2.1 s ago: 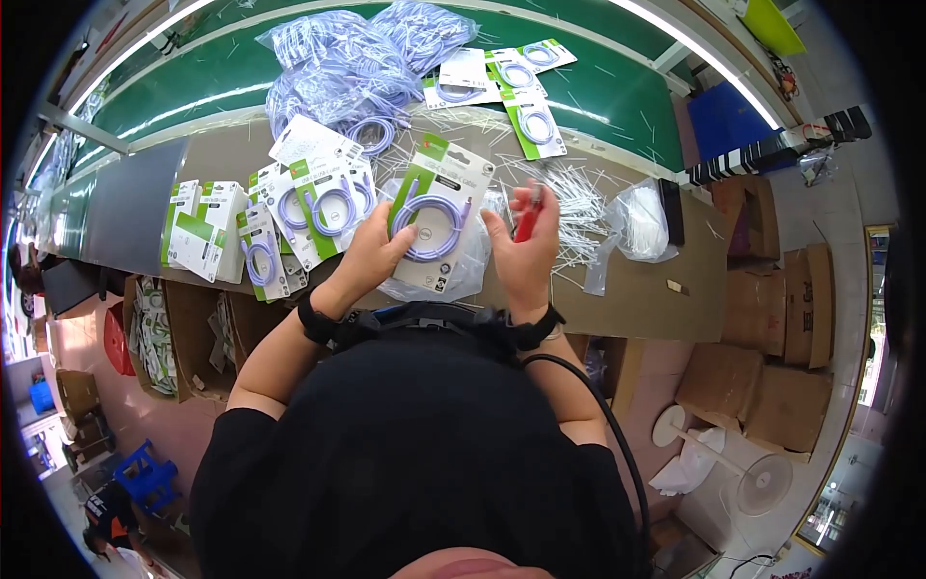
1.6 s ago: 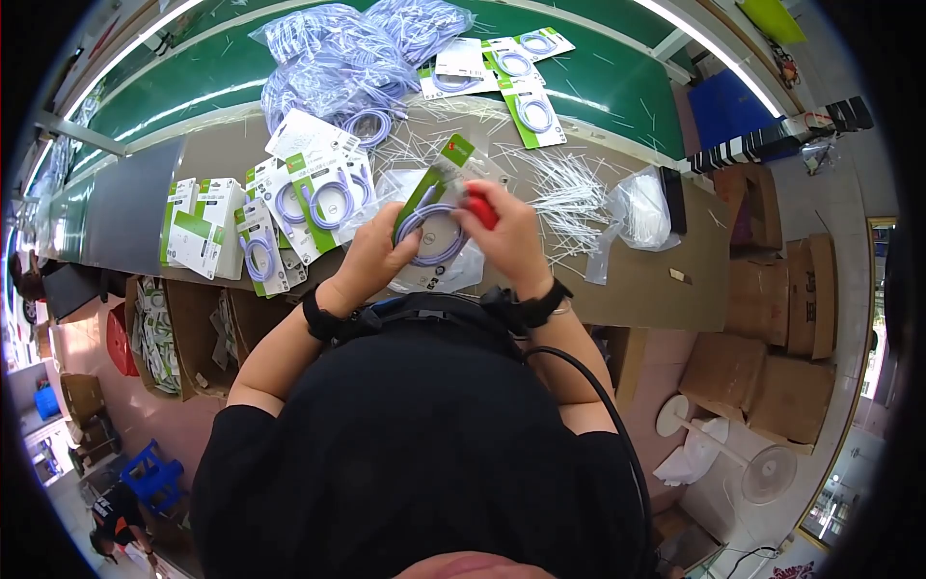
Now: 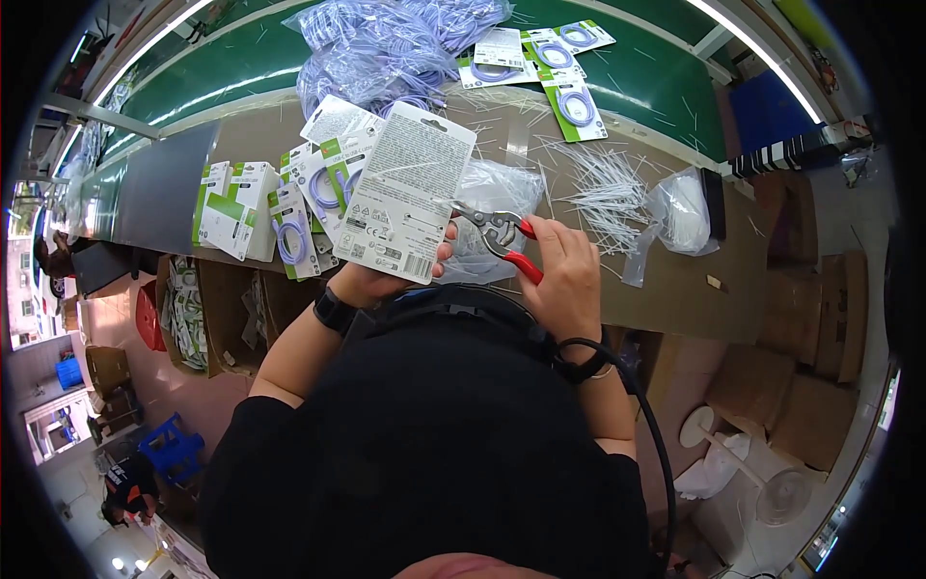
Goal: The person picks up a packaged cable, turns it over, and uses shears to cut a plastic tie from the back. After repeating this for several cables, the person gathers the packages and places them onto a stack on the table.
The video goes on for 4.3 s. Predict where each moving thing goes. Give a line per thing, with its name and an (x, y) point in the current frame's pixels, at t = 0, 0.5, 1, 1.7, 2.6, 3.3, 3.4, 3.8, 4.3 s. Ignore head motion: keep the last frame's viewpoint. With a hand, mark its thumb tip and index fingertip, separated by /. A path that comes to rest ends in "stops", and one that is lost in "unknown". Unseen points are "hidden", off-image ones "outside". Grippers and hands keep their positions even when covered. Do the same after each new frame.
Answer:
red-handled shears: (502, 234) (510, 237) (472, 248) (479, 217) (505, 245) (494, 249) (495, 252) (452, 213) (474, 186)
carded purple USB cable package: (407, 193) (414, 198) (420, 199) (441, 209) (423, 186) (455, 188) (452, 190) (451, 176) (428, 180)
left hand: (391, 191)/(454, 208) (404, 196)/(464, 215) (407, 197)/(457, 201) (429, 213)/(479, 232) (400, 194)/(409, 177) (430, 230)/(428, 198) (429, 228)/(429, 196) (423, 197)/(426, 172) (411, 203)/(407, 173)
right hand: (523, 263)/(533, 216) (521, 270)/(527, 227) (503, 268)/(502, 222) (510, 248)/(511, 198) (522, 271)/(526, 225) (534, 265)/(524, 228) (532, 264)/(523, 229) (474, 238)/(483, 204) (482, 210)/(495, 170)

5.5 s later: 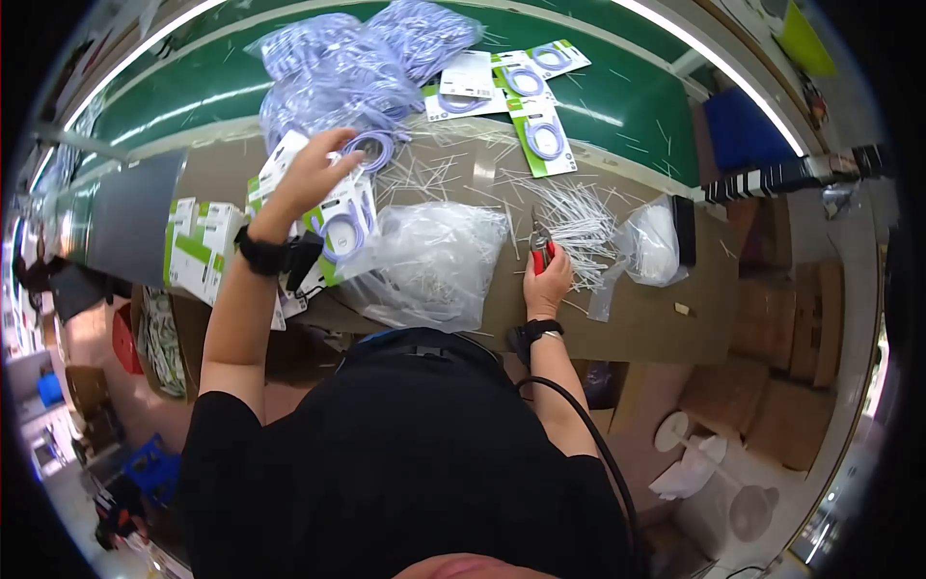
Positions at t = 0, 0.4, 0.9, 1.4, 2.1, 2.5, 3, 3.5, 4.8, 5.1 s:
red-handled shears: (540, 243) (539, 245) (537, 244) (553, 252) (457, 297) (472, 295) (439, 311) (440, 307) (485, 284) (449, 314)
carded purple USB cable package: (543, 138) (543, 138) (517, 116) (346, 203) (366, 270) (369, 260) (379, 261) (384, 260) (390, 253) (381, 245)
left hand: (356, 158)/(348, 134) (535, 143)/(513, 140) (501, 121)/(489, 109) (352, 203)/(400, 198) (340, 257)/(413, 270) (365, 256)/(418, 262) (370, 258)/(416, 251) (376, 259)/(423, 258) (365, 250)/(384, 233) (362, 253)/(374, 233)
right hand: (535, 255)/(556, 242) (535, 257)/(559, 242) (533, 257)/(557, 242) (533, 266)/(560, 247) (486, 320)/(489, 280) (483, 319)/(488, 279) (470, 326)/(468, 287) (465, 330)/(462, 291) (488, 314)/(498, 274) (481, 332)/(479, 295)

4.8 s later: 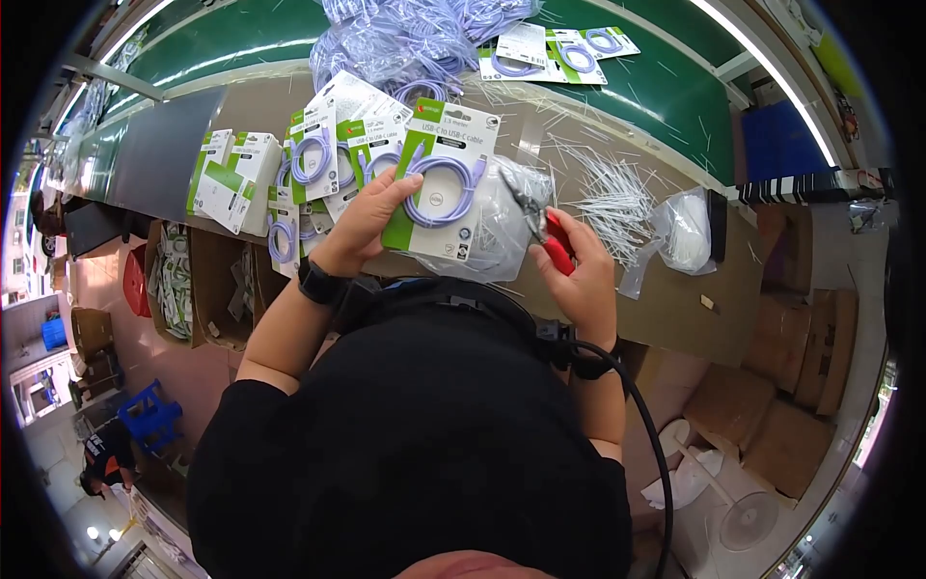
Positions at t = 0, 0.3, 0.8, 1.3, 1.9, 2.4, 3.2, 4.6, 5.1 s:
red-handled shears: (538, 220) (497, 248) (495, 242) (490, 237) (444, 229) (433, 248) (442, 224) (570, 201) (547, 208)
carded purple USB cable package: (443, 179) (436, 168) (433, 154) (425, 145) (467, 157) (459, 156) (327, 128) hidden (325, 133)
carded purple USB cable package: (522, 42) (522, 42) (522, 42) (522, 42) (522, 42) (522, 42) (522, 42) (517, 27) (434, 155)
left hand: (419, 172)/(437, 163) (416, 173)/(429, 158) (418, 168)/(426, 145) (420, 168)/(421, 142) (443, 165)/(462, 151) (446, 175)/(457, 162) (305, 136)/(299, 127) (497, 39)/(506, 41) (403, 160)/(420, 152)
right hand: (538, 251)/(552, 211) (527, 272)/(531, 230) (523, 271)/(529, 228) (516, 268)/(526, 225) (478, 237)/(482, 205) (471, 238)/(463, 219) (467, 240)/(464, 213) (568, 208)/(587, 192) (561, 236)/(575, 195)

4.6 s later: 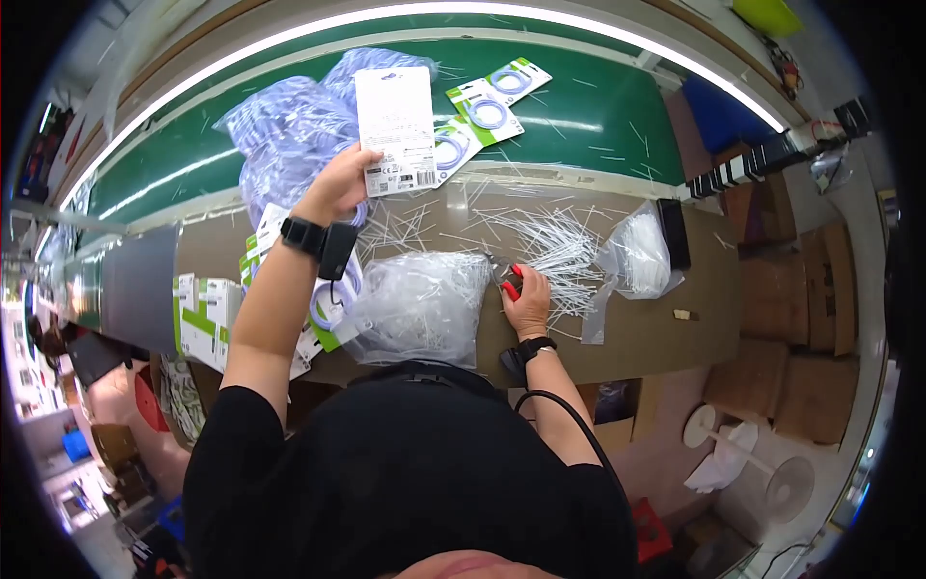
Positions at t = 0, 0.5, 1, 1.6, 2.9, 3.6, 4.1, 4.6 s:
red-handled shears: (506, 276) (461, 327) (439, 346) (432, 373) (442, 334) (459, 320) (424, 359) (383, 353)
carded purple USB cable package: (396, 130) (341, 318) (350, 348) (362, 350) (382, 353) (351, 326) (337, 314) (351, 314)
left hand: (381, 151)/(394, 144) (323, 321)/(339, 302) (336, 349)/(354, 329) (351, 347)/(368, 328) (378, 364)/(387, 335) (342, 334)/(354, 304) (338, 341)/(335, 310) (343, 335)/(349, 299)
right hand: (507, 284)/(521, 264) (482, 346)/(481, 310) (471, 361)/(460, 326) (465, 379)/(452, 347) (438, 364)/(440, 330) (443, 349)/(448, 315) (458, 371)/(447, 341) (413, 367)/(405, 339)

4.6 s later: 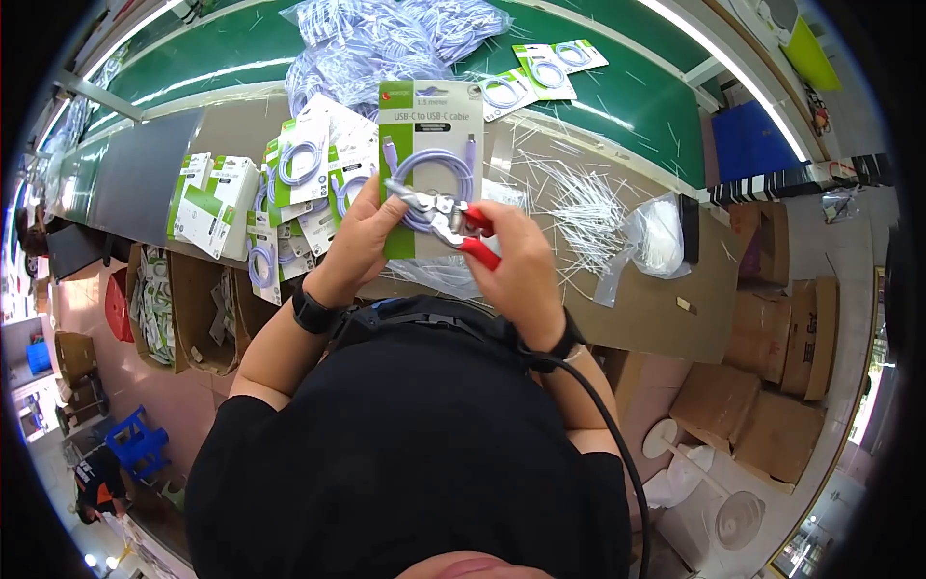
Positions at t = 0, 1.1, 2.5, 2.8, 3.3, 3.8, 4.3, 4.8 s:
red-handled shears: (449, 220) (521, 210) (486, 239) (476, 247) (465, 195) (498, 179) (480, 235) (476, 225)
carded purple USB cable package: (430, 168) hidden (262, 199) stops
carded purple USB cable package: (503, 94) (503, 94) (384, 197) (382, 212) (420, 204) (410, 194) (384, 200) (401, 213)
left hand: (407, 194)/(417, 166) (430, 92)/(427, 68) (372, 194)/(430, 214) (366, 210)/(427, 230) (417, 231)/(450, 234) (405, 209)/(452, 216) (372, 200)/(431, 220) (381, 203)/(447, 233)
right hand: (473, 245)/(480, 206) (520, 217)/(537, 203) (510, 266)/(522, 222) (504, 273)/(515, 229) (456, 221)/(469, 198) (467, 207)/(478, 185) (507, 260)/(512, 215) (501, 254)/(505, 207)

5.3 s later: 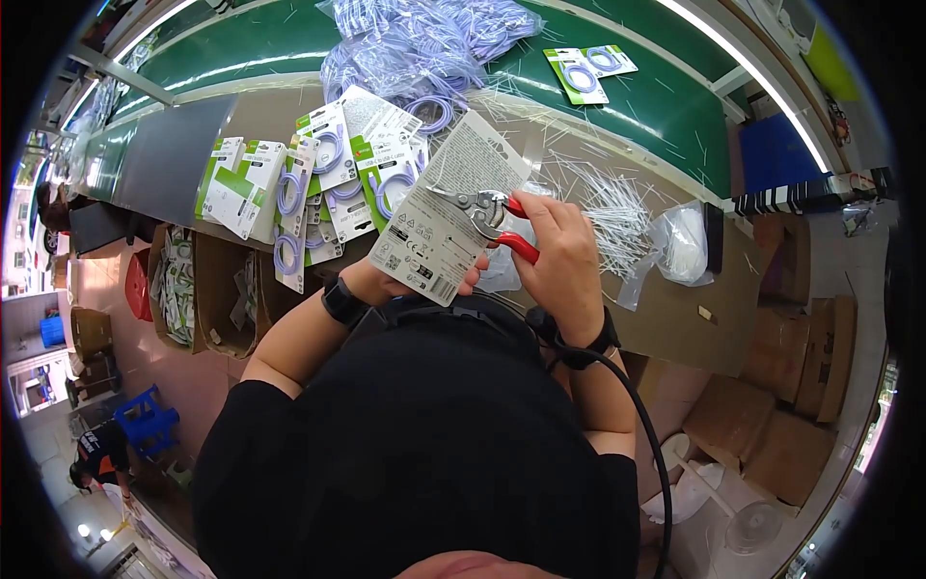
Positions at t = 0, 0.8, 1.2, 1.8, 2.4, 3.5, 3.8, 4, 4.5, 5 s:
red-handled shears: (489, 214) (562, 253) (584, 271) (577, 272) stops
carded purple USB cable package: (449, 207) (445, 186) (445, 193) (443, 188) (452, 181) (437, 163) (455, 181) (476, 192) (469, 131) (498, 163)
thin white plastic tie: hidden hidden hidden hidden (586, 210) (461, 248) (453, 241) (421, 231) (469, 210) (477, 221)
left hand: (429, 203)/(484, 236) (422, 196)/(437, 186) (415, 203)/(426, 186) (410, 201)/(420, 183) (414, 184)/(443, 182) (400, 187)/(450, 192) (411, 189)/(456, 197) (434, 183)/(465, 186) (450, 185)/(447, 146) (462, 220)/(451, 175)
right hand: (521, 241)/(522, 192) (566, 269)/(595, 247) (554, 286)/(580, 261) (611, 301)/(615, 295) (564, 248)/(561, 242) (481, 249)/(487, 248) (478, 245)/(482, 243) (491, 236)/(493, 225) (484, 225)/(484, 216) (494, 212)/(486, 217)

